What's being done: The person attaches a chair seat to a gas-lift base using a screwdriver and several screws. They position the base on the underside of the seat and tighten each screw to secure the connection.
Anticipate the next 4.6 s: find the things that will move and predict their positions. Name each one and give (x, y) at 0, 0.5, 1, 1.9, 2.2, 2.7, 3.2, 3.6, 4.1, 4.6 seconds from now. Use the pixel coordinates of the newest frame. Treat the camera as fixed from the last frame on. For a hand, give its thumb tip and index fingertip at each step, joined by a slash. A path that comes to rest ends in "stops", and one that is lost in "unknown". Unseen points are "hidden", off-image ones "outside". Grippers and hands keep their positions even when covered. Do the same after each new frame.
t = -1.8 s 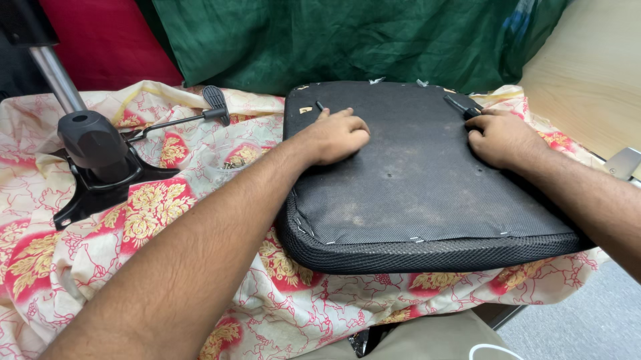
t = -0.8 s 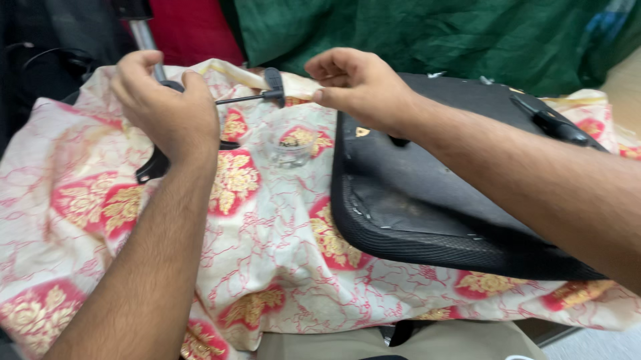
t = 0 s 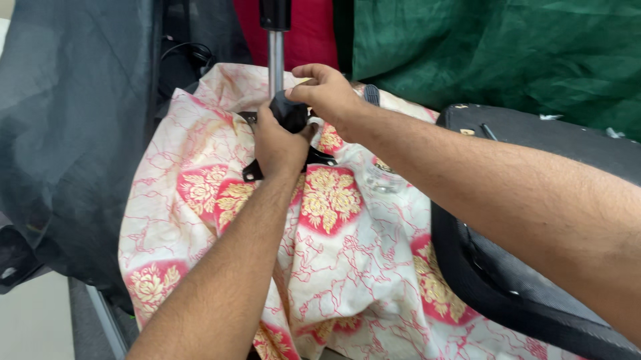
gas-lift chair base with black mounting plate: (287, 112) (287, 109) (282, 105) (357, 1) outside outside outside outside outside outside
left hand: (317, 126)/(278, 105) (316, 125)/(283, 107) (310, 126)/(276, 105) (374, 42)/(335, 11) (554, 20)/outside outside outside outside outside outside
right hand: (289, 95)/(294, 75) (260, 66)/(273, 55) (256, 45)/(270, 64) outside outside outside outside outside outside outside

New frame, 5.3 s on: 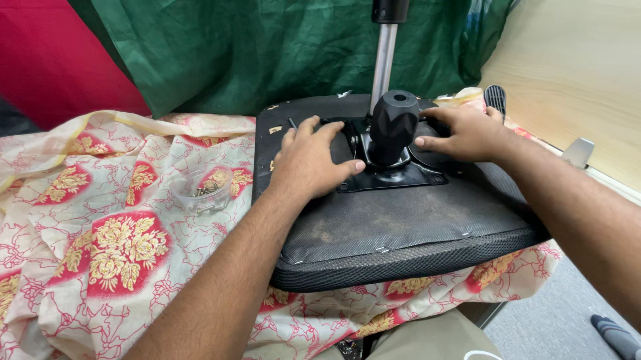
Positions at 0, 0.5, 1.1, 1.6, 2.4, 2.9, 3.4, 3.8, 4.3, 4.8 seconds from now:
left hand: (361, 170)/(338, 126) (369, 200)/(349, 169) (363, 199)/(350, 168) (364, 197)/(350, 169) (365, 194)/(350, 166) (365, 194)/(350, 166) (365, 193)/(350, 165) (367, 193)/(351, 165) (347, 197)/(345, 169) (344, 195)/(348, 174)
right hand: (424, 147)/(428, 116) (411, 146)/(414, 130) (425, 128)/(422, 120) (420, 123)/(416, 117) (422, 126)/(417, 118) (424, 125)/(416, 118) stops

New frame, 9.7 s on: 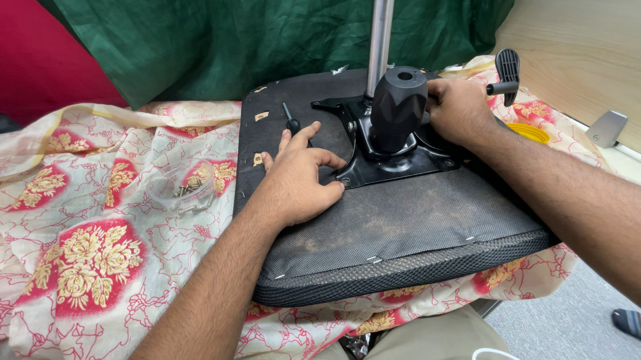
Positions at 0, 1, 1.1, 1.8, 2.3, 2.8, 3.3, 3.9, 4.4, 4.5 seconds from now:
gas-lift chair base with black mounting plate: (397, 110) (389, 116) (380, 126) (372, 130) (393, 116) stops
large black-handled screwdriver: hidden hidden hidden hidden (450, 111) (450, 104) (458, 97) (479, 82) (440, 69) (423, 79)
small metal screw: hidden hidden hidden hidden (323, 133) (347, 171) (346, 159) (349, 169) (354, 169) (354, 170)
left hand: (338, 192)/(341, 169) (191, 153)/(206, 145) (176, 168)/(195, 163) (199, 160)/(203, 158) (323, 144)/(317, 122) (343, 176)/(340, 165) (347, 165)/(347, 153) (350, 166)/(351, 155) (352, 174)/(350, 163) (353, 174)/(351, 163)
right hand: (426, 101)/(417, 93) (379, 63)/(373, 57) (355, 78)/(351, 70) (333, 124)/(329, 115) (473, 44)/(466, 41) (453, 118)/(461, 98) (472, 102)/(481, 80) (482, 35)/(507, 2) (441, 55)/outside (433, 50)/outside

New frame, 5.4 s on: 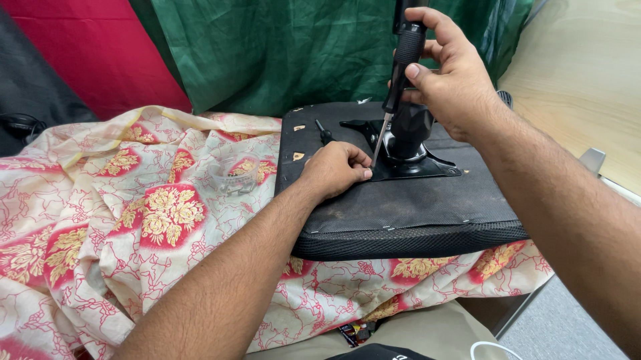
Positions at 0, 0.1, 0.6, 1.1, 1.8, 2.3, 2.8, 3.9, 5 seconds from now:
large black-handled screwdriver: (396, 90) (394, 90) (389, 91) (384, 93) (374, 95) (380, 96) (380, 96) (364, 94) (375, 93)
right hand: (409, 69)/(408, 14) (408, 67)/(406, 14) (401, 62)/(396, 19) (377, 64)/(381, 26) (370, 38)/(363, 27) (368, 39)/(374, 33) (371, 32)/(370, 31) (361, 37)/(353, 35) (368, 30)/(364, 27)

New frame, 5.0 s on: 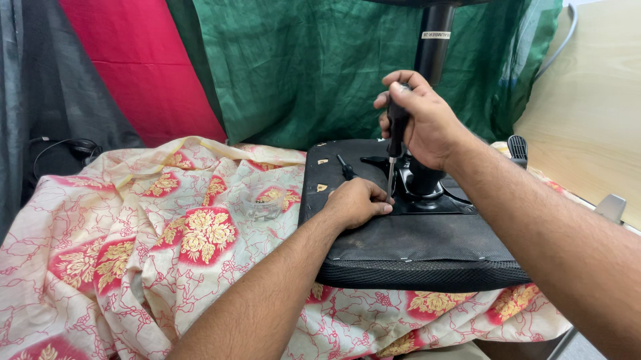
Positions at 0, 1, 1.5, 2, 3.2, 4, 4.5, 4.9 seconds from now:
right hand: (391, 86)/(387, 82) (396, 84)/(382, 83) (388, 89)/(383, 87) (382, 92)/(383, 87) (403, 84)/(385, 85) stops

